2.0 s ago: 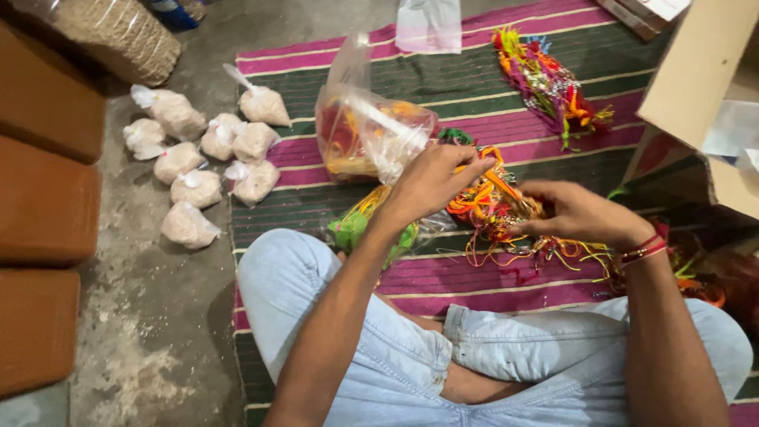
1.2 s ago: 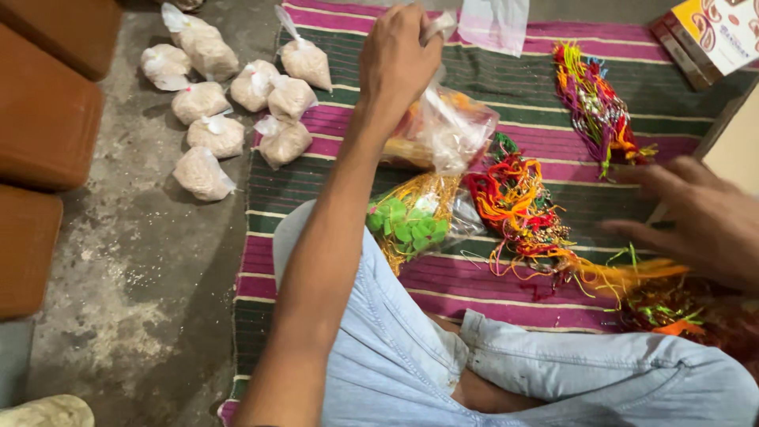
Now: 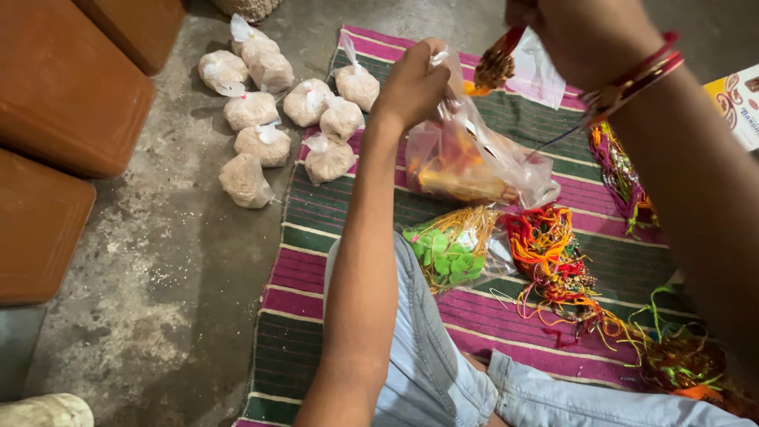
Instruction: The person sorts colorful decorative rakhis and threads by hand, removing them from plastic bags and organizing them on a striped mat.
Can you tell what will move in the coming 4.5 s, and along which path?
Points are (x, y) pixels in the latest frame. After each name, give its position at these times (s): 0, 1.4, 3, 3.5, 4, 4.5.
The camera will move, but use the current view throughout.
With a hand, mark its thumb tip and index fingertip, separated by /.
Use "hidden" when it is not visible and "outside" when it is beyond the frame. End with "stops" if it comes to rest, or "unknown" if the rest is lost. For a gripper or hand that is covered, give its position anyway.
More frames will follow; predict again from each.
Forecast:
clear plastic carry bag of rakhis: (474, 157) (462, 154) (562, 154) (550, 124) stops
orange-red rakhi bundle with gold beads: (546, 243) (546, 243) (537, 229) (587, 244) (600, 224) (599, 237)
left hand: (444, 66)/(451, 48) (426, 61)/(424, 51) (565, 133)/(564, 114) (587, 256)/(595, 233) (576, 143)/(570, 169) (573, 146)/(575, 135)

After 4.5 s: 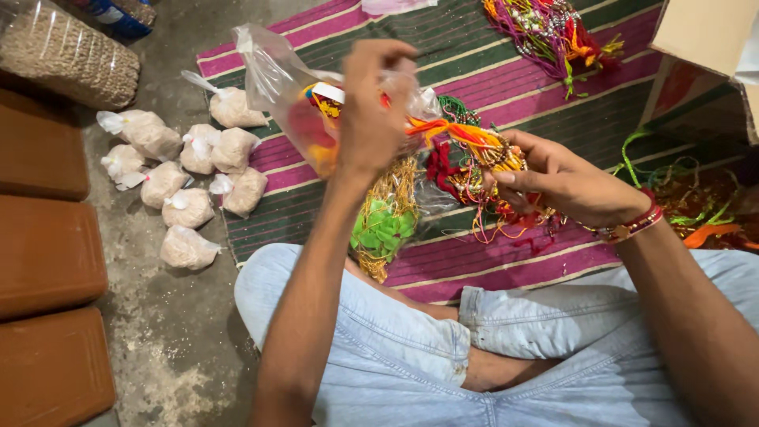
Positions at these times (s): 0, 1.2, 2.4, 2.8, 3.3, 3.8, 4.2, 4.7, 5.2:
clear plastic carry bag of rakhis: (311, 113) (311, 113) (311, 113) (311, 113) (311, 113) (357, 144) (358, 133) (359, 138) (379, 132)
orange-red rakhi bundle with gold beads: (492, 148) (482, 139) hidden (550, 188) (473, 112) (391, 90) (346, 69) (377, 62) (400, 61)
left hand: (409, 77)/(407, 62) (423, 103)/(445, 96) (514, 175)/(511, 133) (550, 148)/(567, 110) (401, 80)/(393, 68) (345, 83)/(322, 90) (328, 92)/(306, 100) (337, 74)/(317, 81) (388, 54)/(371, 56)
right hand: (502, 176)/(482, 157) (531, 149)/(503, 144) (566, 182)/(557, 115) (517, 212)/(498, 210) (585, 137)/(559, 152) (482, 26)/(471, 40) (403, 26)/(403, 37) (421, 129)/(400, 105) (485, 99)/(477, 86)

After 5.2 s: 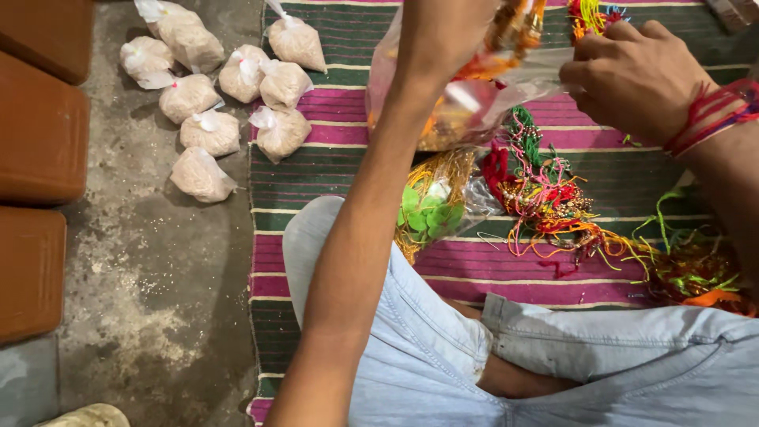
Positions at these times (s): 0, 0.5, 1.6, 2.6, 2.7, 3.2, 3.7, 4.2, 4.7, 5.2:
clear plastic carry bag of rakhis: (463, 101) (471, 94) (445, 84) stops
orange-red rakhi bundle with gold beads: (512, 33) (502, 76) (475, 78) stops
red rakhi bundle with pearl beads: (498, 168) (498, 168) (489, 164) (631, 141) (642, 144) (616, 148) (579, 115) (567, 129) (558, 138) (560, 146)
left hand: (506, 20)/(484, 16) (520, 23)/(507, 16) unknown
right hand: (580, 102)/(576, 86) (569, 105)/(572, 95) (487, 177)/(503, 166) (700, 129)/(673, 101) (707, 130)/(678, 100) (731, 106)/(707, 102) (718, 122)/(686, 133) (635, 139)/(618, 142) (586, 153)/(578, 119) (546, 156)/(537, 137)

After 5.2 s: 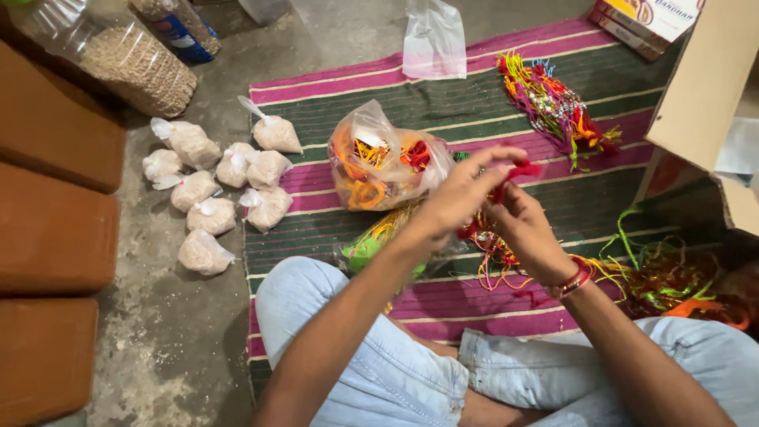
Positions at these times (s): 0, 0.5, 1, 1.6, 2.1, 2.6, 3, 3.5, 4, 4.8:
clear plastic carry bag of rakhis: (382, 160) (403, 149) (403, 162) (375, 170) (393, 168) (383, 172) (402, 164) (388, 154) (384, 144) (384, 144)
red rakhi bundle with pearl beads: (496, 196) (498, 209) (515, 96) (443, 146) (409, 147) (394, 149) (393, 145) stops
green and pink rakhi bundle: (486, 196) (486, 196) (486, 196) (486, 196) (486, 196) (486, 196) (486, 196) (489, 181) (480, 181) (557, 168)
left hand: (502, 168)/(516, 158) (407, 137)/(376, 124) (360, 103)/(374, 97) (321, 100)/(341, 87) (337, 98)/(356, 97) (338, 96)/(350, 120) (335, 94)/(341, 108) (310, 91)/(283, 80) (446, 151)/(454, 127) (519, 176)/(525, 170)
right hand: (489, 205)/(479, 190) (528, 182)/(484, 184) (499, 57)/(482, 81) (430, 167)/(420, 144) (423, 143)/(437, 134) (421, 170)/(412, 152) (479, 121)/(479, 108) (504, 198)/(511, 173) (497, 205)/(488, 200) (580, 144)/(582, 132)

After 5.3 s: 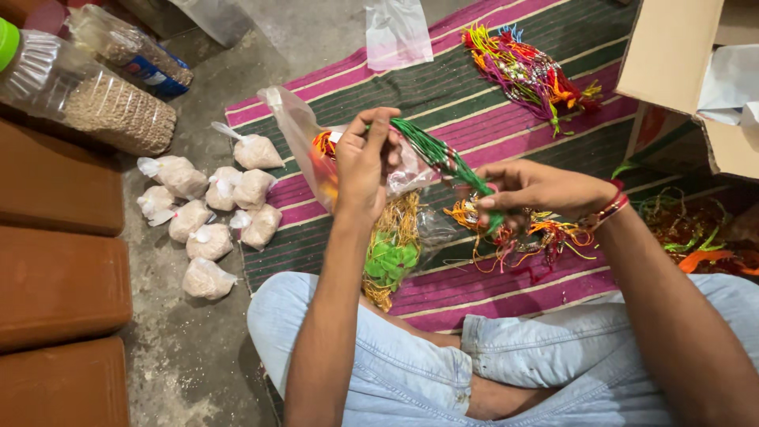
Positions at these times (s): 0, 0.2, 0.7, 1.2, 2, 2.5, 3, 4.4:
green and pink rakhi bundle: (441, 158) (444, 151) (485, 154) (466, 157) (458, 156) (464, 166) (476, 148) (547, 61)
left hand: (384, 117)/(395, 115) (369, 114)/(380, 114) (465, 161)/(443, 115) (464, 158)/(456, 153) (415, 123)/(423, 136) (449, 149)/(447, 147) (475, 160)/(478, 151) (489, 129)/(492, 122)
right hand: (485, 204)/(463, 196) (492, 190)/(471, 192) (504, 174)/(476, 132) (504, 185)/(488, 147) (464, 181)/(449, 171) (463, 177)/(449, 152) (480, 162)/(497, 114) (595, 78)/(598, 74)

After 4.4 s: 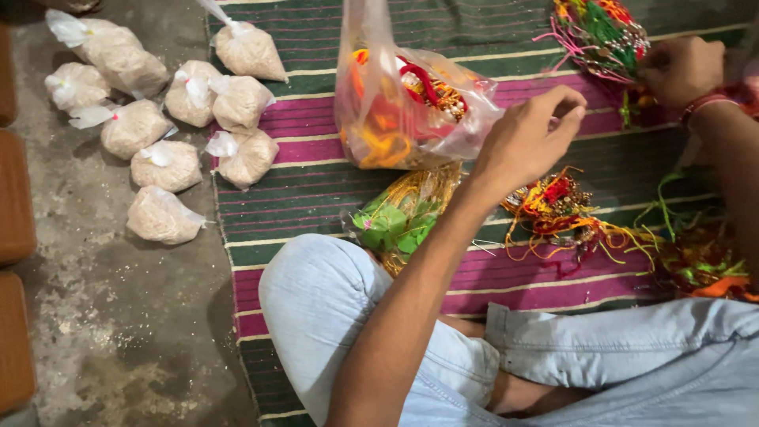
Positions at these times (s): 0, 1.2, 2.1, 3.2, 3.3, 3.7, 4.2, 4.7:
red-yellow beaded rakhi bundle: (551, 202) (580, 207) (640, 200) (612, 192) (584, 211) (544, 190) (572, 158) (584, 156)
left hand: (581, 114)/(579, 104) (527, 182)/(520, 183) (545, 181)/(553, 139) (555, 114)/(572, 116) (535, 109)/(553, 105) (463, 94)/(490, 83) (439, 99)/(452, 93) (441, 107)/(460, 96)
right hand: (643, 75)/(646, 71) (576, 199)/(583, 185) (661, 191)/(655, 187) (588, 247)/(572, 181) (557, 269)/(535, 213) (554, 261)/(531, 260) (656, 181)/(635, 182) (672, 172)/(654, 171)

